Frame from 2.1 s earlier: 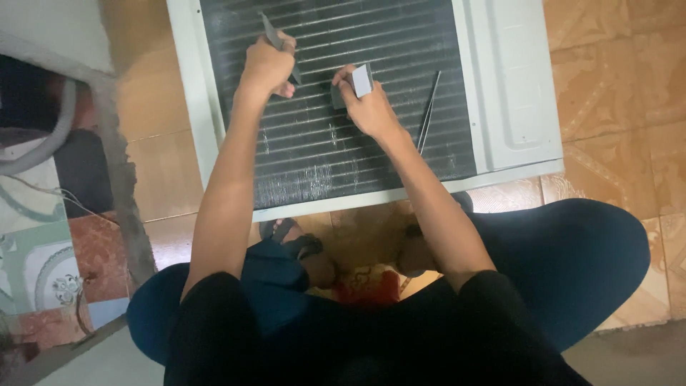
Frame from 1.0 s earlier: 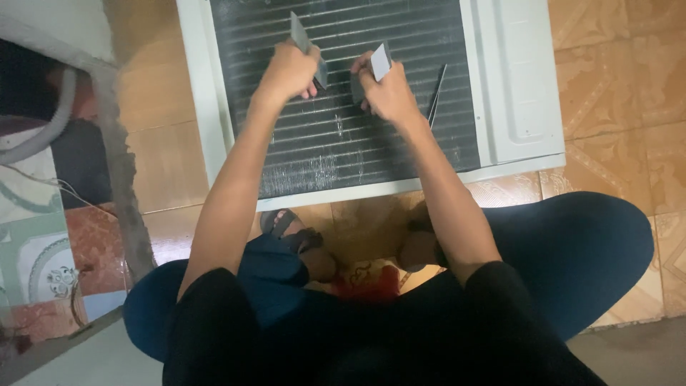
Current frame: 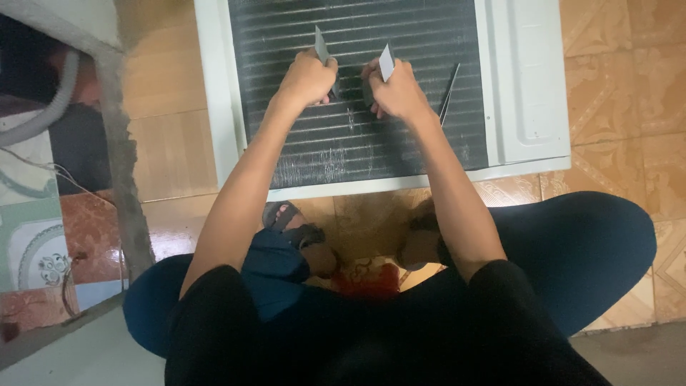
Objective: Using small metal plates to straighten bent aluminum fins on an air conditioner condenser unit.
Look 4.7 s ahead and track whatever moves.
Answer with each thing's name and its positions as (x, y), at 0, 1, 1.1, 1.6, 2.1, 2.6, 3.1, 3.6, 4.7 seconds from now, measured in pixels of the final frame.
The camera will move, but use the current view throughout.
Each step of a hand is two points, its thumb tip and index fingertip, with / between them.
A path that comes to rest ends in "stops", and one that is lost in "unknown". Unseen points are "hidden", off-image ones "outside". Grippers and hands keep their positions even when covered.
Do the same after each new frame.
light grey metal plate: (384, 66) (373, 59) (372, 54) (360, 44) (364, 50) (367, 89) (382, 134) (419, 134) (424, 137)
right hand: (378, 78)/(364, 80) (372, 77)/(358, 81) (371, 75)/(357, 81) (360, 51)/(354, 45) (365, 61)/(360, 63) (372, 104)/(363, 115) (378, 145)/(366, 144) (410, 145)/(392, 130) (415, 143)/(412, 151)

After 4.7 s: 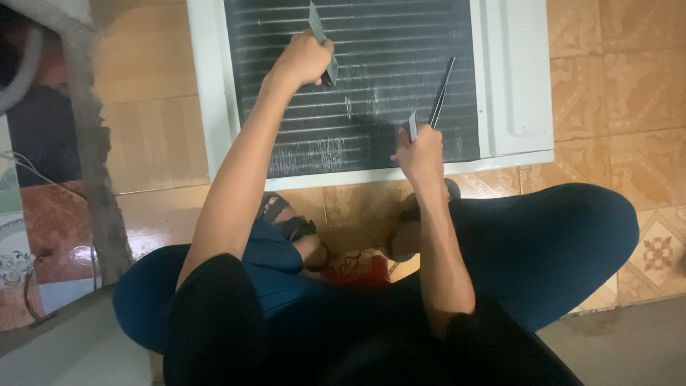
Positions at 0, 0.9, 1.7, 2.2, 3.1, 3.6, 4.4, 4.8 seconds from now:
dark grey metal plate: (320, 38) (322, 36) (322, 36) (323, 38) (323, 40) (317, 44) (304, 101) (302, 110)
light grey metal plate: (412, 129) (414, 137) (417, 112) (418, 104) (418, 112) (458, 111) (371, 93) (364, 115)
left hand: (326, 45)/(324, 52) (326, 43)/(324, 50) (325, 45)/(326, 49) (327, 46)/(325, 50) (328, 48)/(327, 57) (322, 52)/(318, 59) (314, 104)/(305, 112) (306, 116)/(298, 121)
right hand: (402, 134)/(399, 143) (406, 133)/(404, 143) (408, 113)/(407, 126) (404, 99)/(406, 115) (406, 118)/(401, 120) (434, 116)/(428, 108) (351, 102)/(354, 100) (342, 113)/(345, 122)

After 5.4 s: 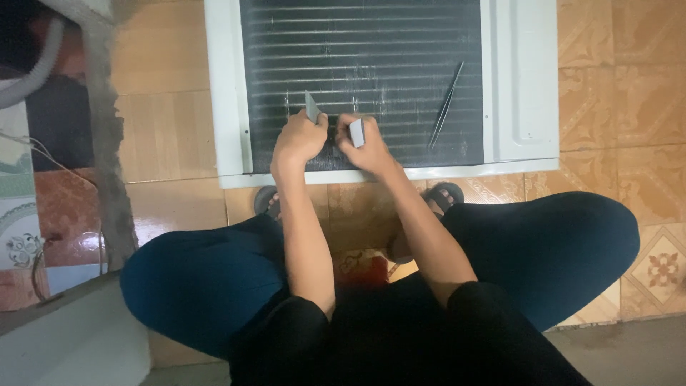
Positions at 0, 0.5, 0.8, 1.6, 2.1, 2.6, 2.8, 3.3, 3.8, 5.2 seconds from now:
dark grey metal plate: (313, 112) (298, 141) (294, 160) (287, 154) (260, 143) (267, 155) (270, 157) (274, 137) (274, 128) (282, 105)
light grey metal plate: (357, 133) (349, 143) (342, 149) (317, 161) (336, 150) (364, 115) (374, 120) (373, 116) (374, 107) (366, 116)
left hand: (319, 118)/(310, 123) (310, 135)/(301, 143) (310, 149)/(301, 162) (300, 144)/(301, 151) (276, 134)/(275, 141) (280, 149)/(270, 159) (283, 150)/(279, 159) (285, 143)/(275, 149) (284, 136)/(281, 157) (287, 110)/(279, 121)
right hand: (337, 139)/(341, 140) (330, 152)/(342, 152) (323, 161)/(341, 158) (314, 166)/(320, 163) (330, 148)/(332, 151) (351, 115)/(351, 117) (358, 115)/(358, 120) (359, 113)/(357, 118) (358, 104)/(357, 111) (352, 106)/(351, 115)

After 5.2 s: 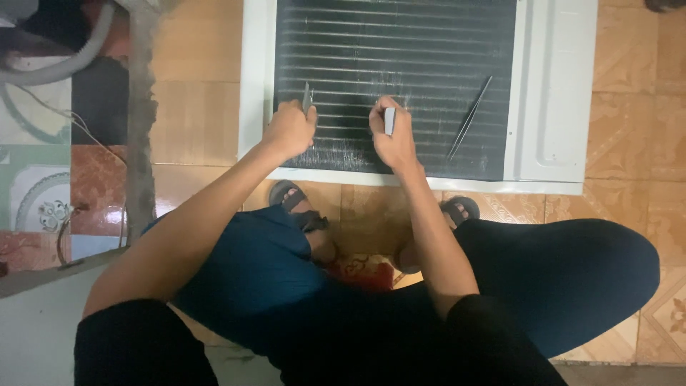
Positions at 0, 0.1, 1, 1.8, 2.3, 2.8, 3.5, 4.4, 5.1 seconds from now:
dark grey metal plate: (308, 104) (307, 102) (307, 82) (310, 78) (324, 80) (324, 90) (323, 85) (329, 108) (330, 56)
light grey metal plate: (389, 121) (390, 121) (390, 114) (388, 106) (389, 108) (391, 109) (392, 109) (393, 108) (434, 38)
left hand: (312, 109)/(304, 119) (312, 108)/(304, 119) (305, 89)/(311, 113) (311, 82)/(313, 103) (330, 92)/(339, 93) (323, 110)/(331, 105) (326, 98)/(328, 89) (325, 128)/(332, 120) (329, 72)/(335, 69)
right hand: (375, 110)/(374, 119) (376, 111)/(373, 120) (378, 107)/(370, 118) (373, 102)/(368, 110) (376, 103)/(369, 110) (378, 98)/(368, 111) (378, 99)/(368, 111) (379, 100)/(372, 108) (420, 43)/(413, 42)

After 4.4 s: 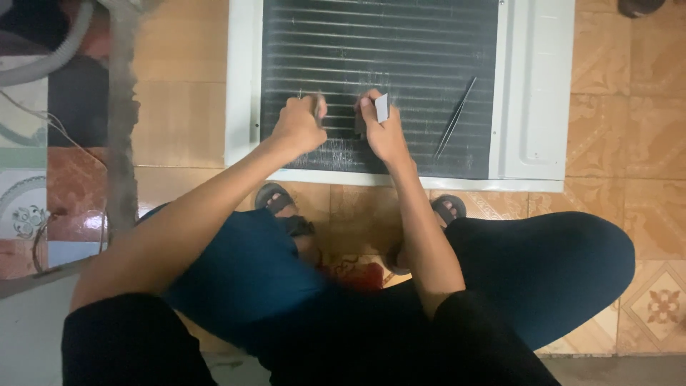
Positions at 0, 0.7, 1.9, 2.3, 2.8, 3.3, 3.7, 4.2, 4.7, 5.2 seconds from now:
dark grey metal plate: (317, 110) (316, 59) (317, 63) stops
light grey metal plate: (381, 109) (418, 41) (442, 26) (469, 2) (457, 33) (448, 37) (523, 1) (520, 25) (514, 26) (508, 16)
left hand: (313, 130)/(320, 122) (316, 74)/(322, 71) (319, 79)/(326, 77) stops
right hand: (366, 101)/(360, 109) (405, 45)/(398, 44) (436, 38)/(427, 44) outside/(452, 6) (444, 39)/(436, 45) (444, 26)/(437, 29) outside (503, 26)/(495, 30) (499, 32)/(492, 37) (501, 20)/(495, 20)

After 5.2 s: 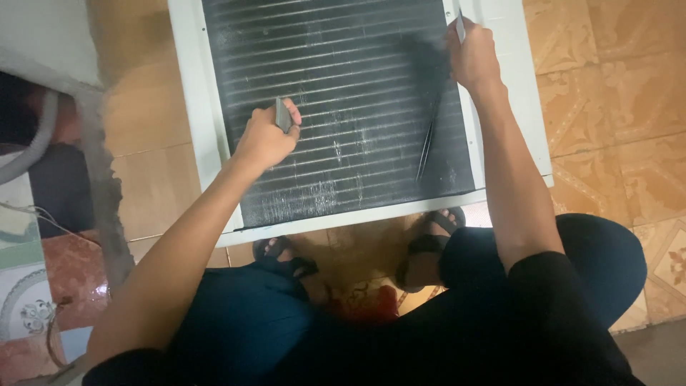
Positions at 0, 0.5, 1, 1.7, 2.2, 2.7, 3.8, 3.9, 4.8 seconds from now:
dark grey metal plate: (283, 117) (282, 113) (285, 118) (300, 123) (298, 123) (301, 121) (295, 122) stops
light grey metal plate: (460, 29) (448, 8) (495, 131) (497, 156) (487, 160) (492, 156) (482, 151) (481, 152) (486, 154)
left hand: (289, 130)/(297, 125) (288, 129)/(296, 126) (293, 130)/(298, 126) (310, 137)/(315, 133) (310, 134)/(314, 129) (309, 136)/(314, 131) (304, 136)/(310, 132) stops
right hand: (454, 34)/(449, 35) (433, 5)/outside (471, 154)/(481, 146) (477, 184)/(477, 164) (470, 186)/(476, 167) (473, 178)/(474, 165) (467, 172)/(472, 159) (467, 171)/(471, 158) (477, 179)/(488, 165)

